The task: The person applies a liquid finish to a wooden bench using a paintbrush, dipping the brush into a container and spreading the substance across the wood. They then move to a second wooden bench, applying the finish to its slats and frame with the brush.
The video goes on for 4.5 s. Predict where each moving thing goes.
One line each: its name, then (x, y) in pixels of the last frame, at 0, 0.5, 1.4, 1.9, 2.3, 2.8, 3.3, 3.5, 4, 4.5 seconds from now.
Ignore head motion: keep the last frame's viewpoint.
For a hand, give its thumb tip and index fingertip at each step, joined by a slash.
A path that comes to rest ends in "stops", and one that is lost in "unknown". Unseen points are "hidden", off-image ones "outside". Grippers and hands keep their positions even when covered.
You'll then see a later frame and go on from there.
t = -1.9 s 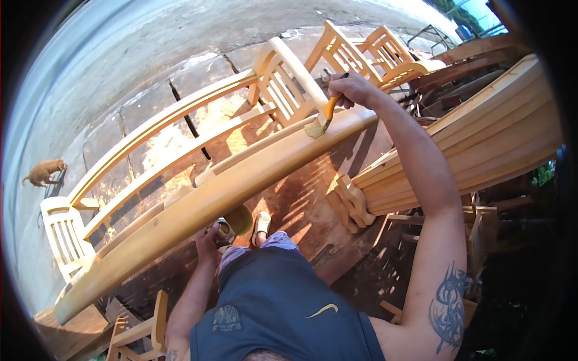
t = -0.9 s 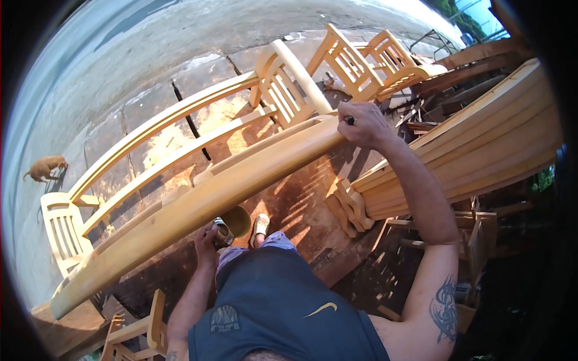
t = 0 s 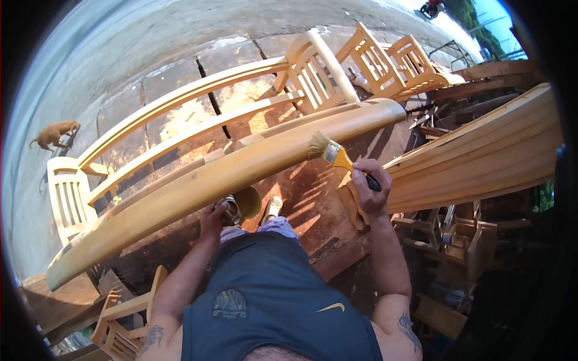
yellow-handled paintbrush: (342, 160) (245, 221) (297, 266) (278, 286) (227, 323) (195, 350) (196, 349) (196, 351) (196, 353) (194, 356)
yellow can of finish with handle: (243, 204) (234, 213) (258, 270) (242, 300) (212, 329) (191, 341) stops
left hand: (226, 205)/(227, 204) (218, 215)/(221, 213) (244, 276)/(245, 273) (232, 308)/(233, 303) (204, 336)/(205, 332) (186, 348)/(186, 344) stops
right hand: (357, 171)/(357, 166) (255, 239)/(249, 235) (312, 266)/(310, 261) (291, 285)/(288, 278) (237, 323)/(234, 317) (203, 350)/(197, 349) (204, 350)/(198, 347) (204, 352)/(198, 349) (205, 354)/(198, 352) (203, 357)/(198, 355)

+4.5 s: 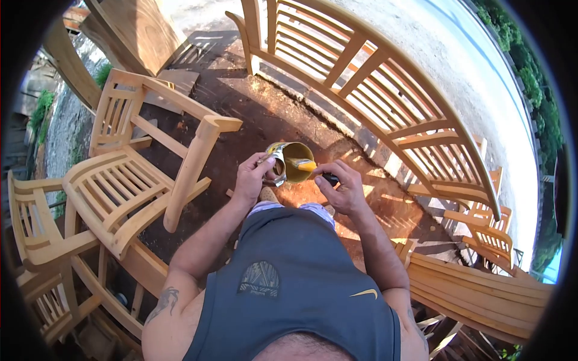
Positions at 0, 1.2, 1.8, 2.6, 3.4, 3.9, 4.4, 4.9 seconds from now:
yellow-handled paintbrush: (307, 167) (356, 128) (357, 107) (317, 63) (287, 87) (270, 87) (235, 42) (230, 11)
yellow can of finish with handle: (292, 162) (311, 115) (319, 91) (244, 74) (206, 94) (199, 98) (199, 94) (198, 91)
left hand: (271, 160)/(275, 157) (291, 111)/(294, 110) (300, 84)/(303, 84) (234, 77)/(233, 75) (198, 103)/(197, 101) (192, 108)/(193, 107) (191, 101)/(195, 105) (191, 96)/(195, 100)
right hand: (318, 179)/(318, 171) (377, 142)/(376, 133) (380, 109)/(376, 112) (330, 77)/(324, 72) (283, 105)/(280, 98) (261, 102)/(261, 95) (227, 53)/(229, 52) (221, 20)/(224, 19)

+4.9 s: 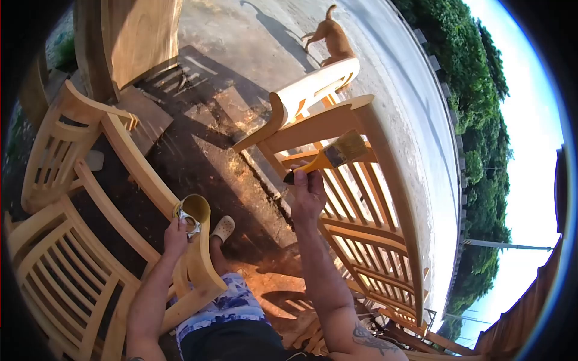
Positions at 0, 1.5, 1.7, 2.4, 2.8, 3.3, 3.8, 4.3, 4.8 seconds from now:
yellow-handled paintbrush: (321, 162) (315, 149) (335, 142) (326, 149) (337, 152) (333, 173) (336, 136) (306, 150) (331, 142)
right hand: (301, 171)/(301, 164) (299, 155)/(298, 150) (316, 146)/(317, 140) (331, 154)/(319, 152) (337, 161)/(326, 154) (310, 182)/(309, 171) (321, 142)/(318, 136) (305, 155)/(298, 153) (318, 151)/(314, 144)

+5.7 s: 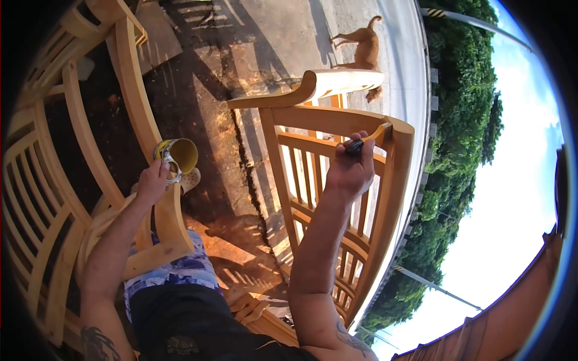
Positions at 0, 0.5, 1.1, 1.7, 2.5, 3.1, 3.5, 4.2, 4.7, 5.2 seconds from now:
yellow-handled paintbrush: (373, 137) (352, 130) (367, 127) (204, 179) (226, 178) (221, 174) (228, 173) (312, 164) (373, 138) (357, 131)
yellow can of finish with handle: (178, 156) (178, 157) (177, 157) (171, 167) (181, 155) (185, 154) (187, 153) (191, 152) (187, 155) (184, 157)
left hand: (166, 164)/(164, 171) (165, 164)/(162, 171) (166, 163)/(165, 171) (164, 174)/(164, 178) (172, 168)/(172, 170) (175, 166)/(174, 169) (178, 166)/(175, 169) (179, 165)/(176, 171) (176, 169)/(173, 176) (172, 171)/(171, 177)
right hand: (377, 143)/(365, 134) (340, 128)/(336, 122) (369, 129)/(361, 121) (216, 184)/(217, 175) (243, 191)/(241, 184) (239, 189)/(238, 180) (247, 187)/(245, 180) (299, 184)/(298, 167) (360, 147)/(364, 135) (351, 139)/(351, 130)

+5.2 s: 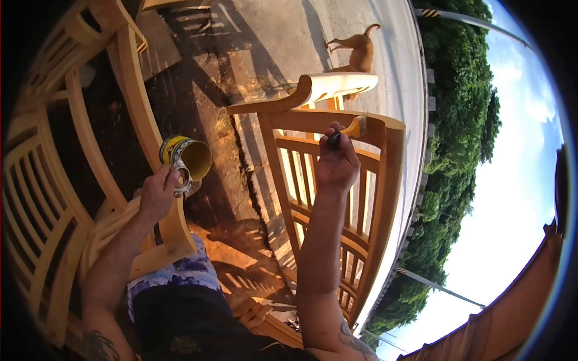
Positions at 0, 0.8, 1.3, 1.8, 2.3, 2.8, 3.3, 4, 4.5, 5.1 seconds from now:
yellow-handled paintbrush: (350, 130) (366, 143) (363, 167) (364, 167) (355, 145) (340, 136) (360, 132) (372, 176) (400, 197) (426, 162)
yellow can of finish with handle: (187, 159) (186, 159) (185, 161) (184, 161) (184, 161) (184, 162) (183, 163) (178, 166) (172, 170) (171, 176)
left hand: (176, 172)/(175, 178) (176, 172)/(174, 179) (176, 173)/(174, 178) (175, 174)/(172, 180) (175, 173)/(174, 179) (174, 173)/(173, 180) (173, 176)/(172, 183) (168, 180)/(167, 186) (162, 184)/(161, 189) (162, 189)/(161, 195)
right hand: (345, 137)/(344, 129) (358, 154)/(357, 142) (363, 187)/(356, 166) (349, 181)/(350, 165) (332, 143)/(339, 139) (320, 136)/(325, 133) (364, 138)/(361, 130) (360, 198)/(359, 180) (389, 219)/(407, 202) (432, 169)/(437, 170)

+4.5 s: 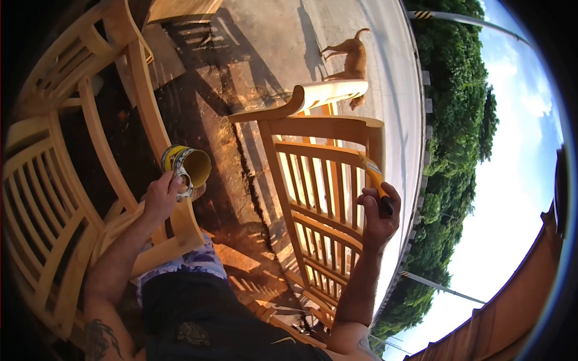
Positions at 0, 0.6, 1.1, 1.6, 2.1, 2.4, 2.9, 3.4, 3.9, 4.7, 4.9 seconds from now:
yellow-handled paintbrush: (377, 180) (396, 150) (405, 167) (402, 171) (405, 156) (401, 147) (416, 146) (373, 187) (369, 256) (365, 266) (347, 276)
yellow can of finish with handle: (187, 167) (186, 171) (192, 173) (197, 178) (200, 179) (199, 180) (202, 183) (203, 184) (209, 184) (206, 209) (232, 234)
left hand: (179, 178)/(177, 183) (178, 183)/(176, 188) (184, 183)/(182, 189) (189, 187)/(187, 192) (192, 190)/(189, 194) (192, 191)/(189, 195) (194, 192)/(191, 197) (194, 193)/(192, 197) (198, 194)/(196, 198) (198, 224)/(198, 219) (219, 248)/(220, 241)
right hand: (368, 198)/(383, 184) (402, 155)/(407, 155) (412, 173)/(415, 171) (411, 175)/(412, 172) (424, 156)/(420, 157) (419, 145)/(417, 145) (432, 147)/(431, 148) (377, 201)/(378, 197) (363, 261)/(363, 258) (362, 273)/(362, 268) (352, 285)/(354, 280)

